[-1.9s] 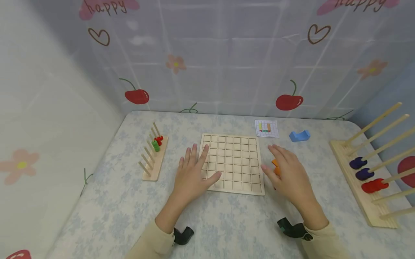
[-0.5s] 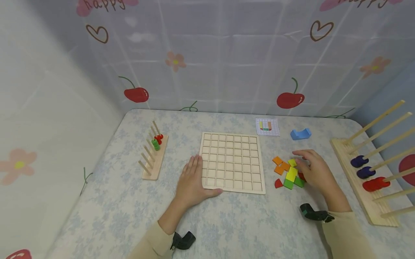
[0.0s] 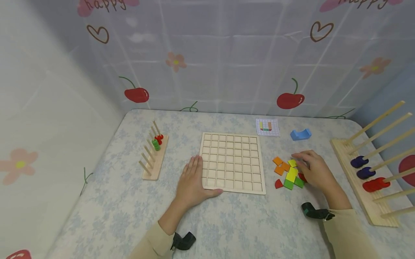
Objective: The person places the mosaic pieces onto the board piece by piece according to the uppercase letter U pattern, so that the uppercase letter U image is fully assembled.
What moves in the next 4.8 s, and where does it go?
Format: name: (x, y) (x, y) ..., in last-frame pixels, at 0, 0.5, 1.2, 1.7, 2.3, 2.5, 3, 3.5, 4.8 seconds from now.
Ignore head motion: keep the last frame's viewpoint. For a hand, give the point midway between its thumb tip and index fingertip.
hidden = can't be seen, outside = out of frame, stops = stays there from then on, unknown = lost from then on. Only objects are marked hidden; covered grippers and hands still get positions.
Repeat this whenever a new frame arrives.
yellow square tile: (292, 163) (293, 162) (287, 154) (265, 148) (233, 142) (224, 141) (215, 142) stops
right hand: (296, 160) (295, 163) (288, 152) (266, 148) (235, 141) (226, 139) (216, 140) (216, 141) (222, 144)

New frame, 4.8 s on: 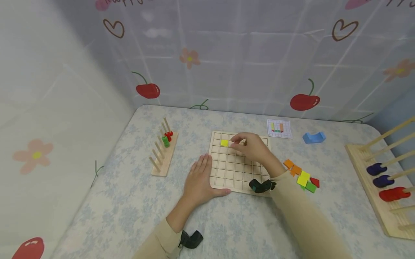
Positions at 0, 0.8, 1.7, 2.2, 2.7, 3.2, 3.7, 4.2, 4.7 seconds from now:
yellow square tile: (305, 176) (305, 176) (305, 176) (305, 176) (304, 175) (304, 174) (304, 169) (291, 160) (272, 152)
right hand: (232, 144) (280, 156) (306, 166) (305, 171) (306, 173) (306, 173) (306, 167) (293, 157) (274, 150)

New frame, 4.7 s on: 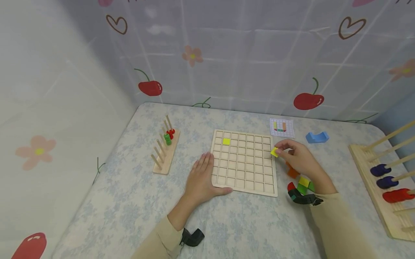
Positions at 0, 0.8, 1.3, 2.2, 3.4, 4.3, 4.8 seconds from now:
yellow square tile: (275, 152) (235, 145) (225, 147) stops
right hand: (276, 150) (236, 143) (227, 144) (226, 149) (290, 161) (308, 176) (305, 181)

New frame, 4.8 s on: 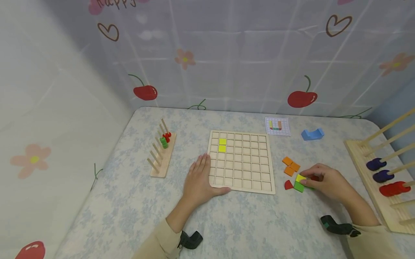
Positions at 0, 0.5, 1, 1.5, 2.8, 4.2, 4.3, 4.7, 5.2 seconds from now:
yellow square tile: (300, 178) (301, 177) (286, 167) (262, 160) (221, 154) stops
right hand: (302, 179) (301, 177) (287, 167) (263, 159) (222, 153) (231, 159) (235, 160) (260, 164) (281, 171)

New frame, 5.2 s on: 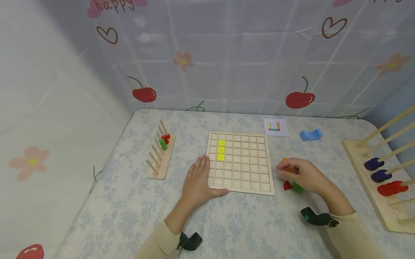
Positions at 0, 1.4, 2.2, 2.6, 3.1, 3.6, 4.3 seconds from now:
red quarter-circle tile: (287, 186) (287, 184) (285, 184) (284, 179) (265, 169) (236, 162) (220, 163)
right hand: (280, 171) (285, 184) (283, 185) (284, 180) (264, 170) (236, 164) (220, 164)

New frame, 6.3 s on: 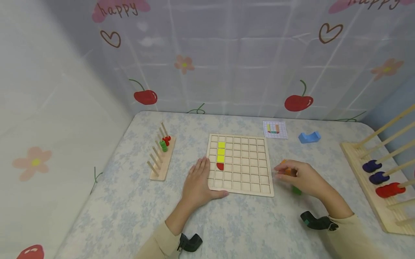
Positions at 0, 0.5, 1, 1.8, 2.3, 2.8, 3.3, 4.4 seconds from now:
green square tile: (296, 191) (296, 191) (296, 189) (296, 188) (283, 178) (258, 170) (237, 166) (226, 166)
right hand: (277, 174) (295, 182) (295, 189) (294, 188) (283, 177) (258, 170) (237, 164) (228, 165)

